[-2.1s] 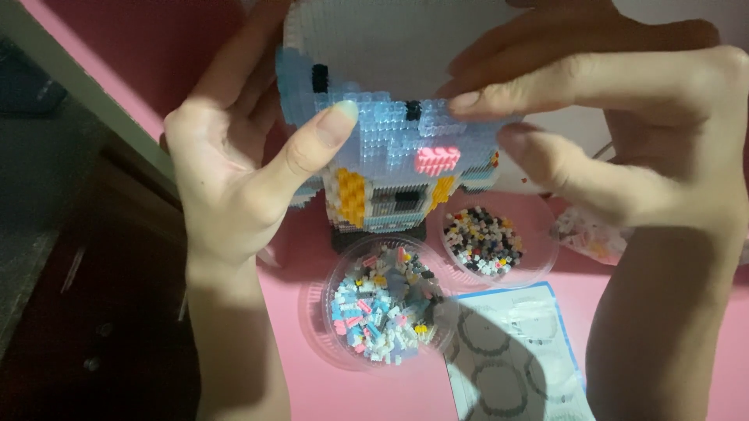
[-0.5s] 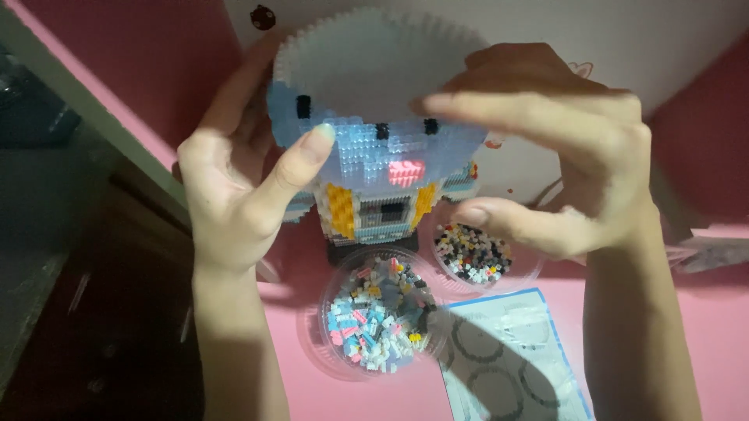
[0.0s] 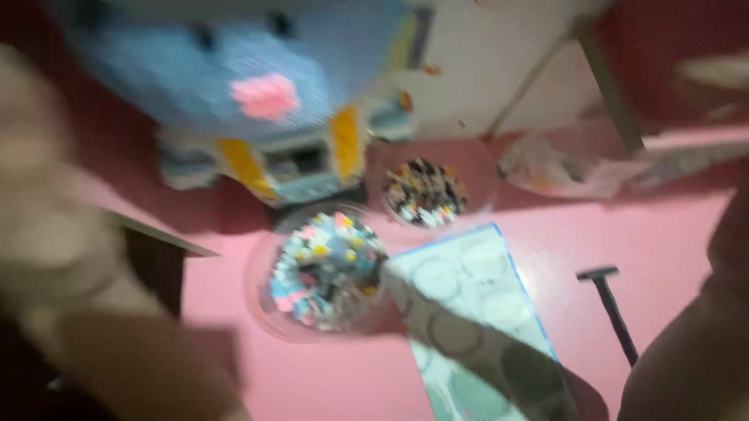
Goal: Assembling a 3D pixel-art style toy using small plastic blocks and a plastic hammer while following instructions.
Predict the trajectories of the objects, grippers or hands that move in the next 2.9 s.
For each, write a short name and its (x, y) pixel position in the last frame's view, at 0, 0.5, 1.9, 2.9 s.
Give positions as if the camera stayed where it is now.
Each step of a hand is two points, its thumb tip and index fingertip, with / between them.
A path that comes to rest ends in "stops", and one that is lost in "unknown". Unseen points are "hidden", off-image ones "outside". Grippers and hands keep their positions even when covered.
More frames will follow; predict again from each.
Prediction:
black plastic hammer: (613, 313) (621, 316) (591, 267) (592, 276)
left hand: (147, 81)/(40, 30) (430, 402)/(397, 347) outside/(485, 385) (505, 420)/(497, 401)

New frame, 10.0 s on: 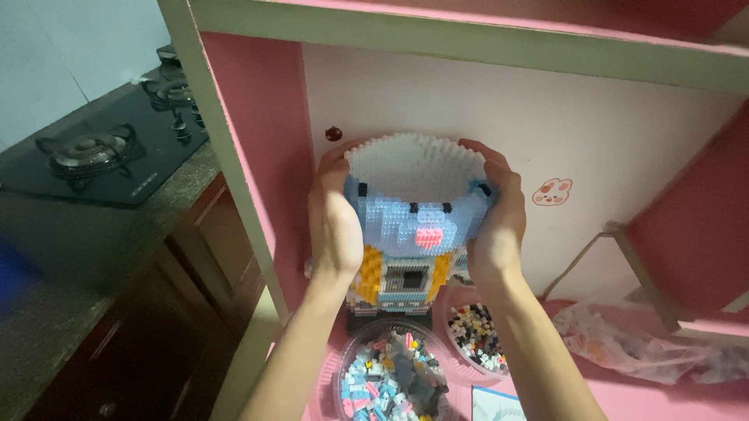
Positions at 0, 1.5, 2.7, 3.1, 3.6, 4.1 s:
block astronaut figure: (403, 260) (407, 282) (421, 290) (415, 276) (404, 273) (402, 257)
blue and white block ring: (417, 186) (425, 214) (438, 267) (430, 239) (421, 200) (414, 183)
left hand: (337, 169)/(361, 144) (334, 201)/(332, 224) (336, 252)/(370, 198) (338, 218)/(377, 199) (333, 185)/(370, 151) (335, 167)/(364, 148)
right hand: (495, 171)/(462, 147) (510, 203)/(475, 163) (539, 257)/(501, 213) (521, 224)/(489, 177) (503, 185)/(468, 154) (488, 170)/(459, 145)

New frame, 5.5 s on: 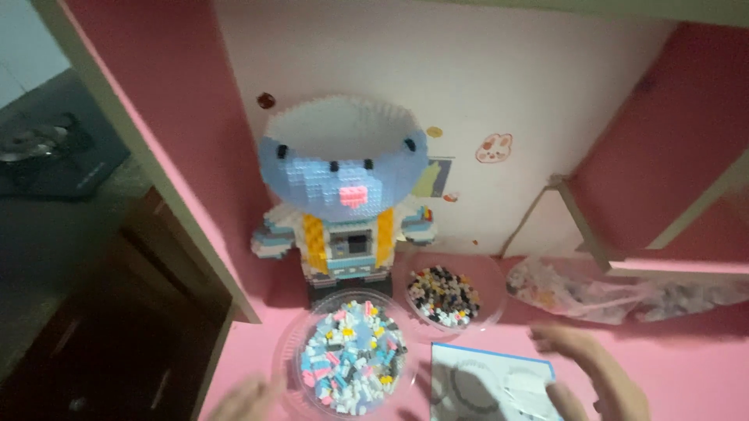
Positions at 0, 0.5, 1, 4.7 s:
blue and white block ring: (343, 143) (343, 143) (343, 143) (421, 201)

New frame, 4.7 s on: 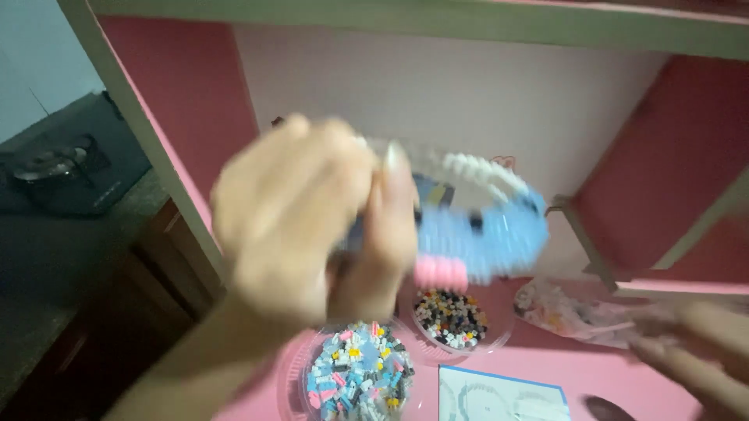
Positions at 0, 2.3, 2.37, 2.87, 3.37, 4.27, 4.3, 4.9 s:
blue and white block ring: (433, 213) outside outside outside (505, 412) (493, 291) (484, 269) (341, 151)

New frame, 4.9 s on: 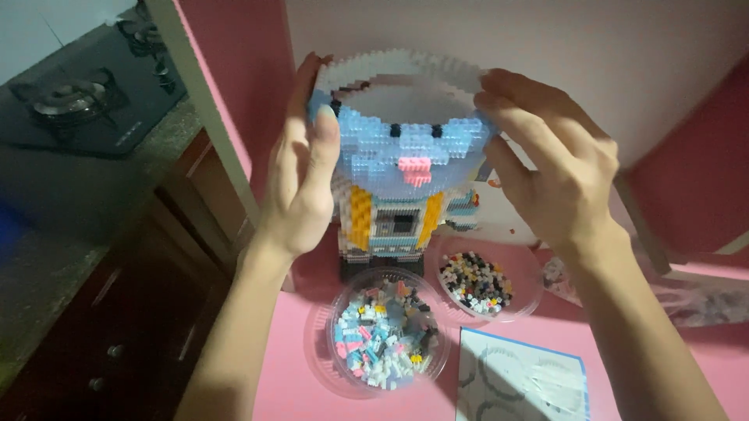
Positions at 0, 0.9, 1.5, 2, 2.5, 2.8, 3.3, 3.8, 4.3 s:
blue and white block ring: (400, 111) (405, 113) (409, 116) (411, 117) (413, 126) (412, 134) (409, 132) (409, 123) (408, 120)
left hand: (324, 120)/(303, 55) (338, 124)/(328, 68) (343, 134)/(330, 79) (347, 137)/(333, 81) (355, 135)/(351, 90) (350, 137)/(348, 100) (347, 136)/(348, 102) (344, 136)/(339, 87) (342, 136)/(334, 83)
right hand: (489, 114)/(481, 102) (486, 156)/(481, 108) (472, 154)/(489, 76) (472, 146)/(478, 77) (476, 141)/(479, 96) (476, 143)/(473, 113) (472, 145)/(470, 97) (472, 149)/(469, 84) (474, 149)/(479, 78)

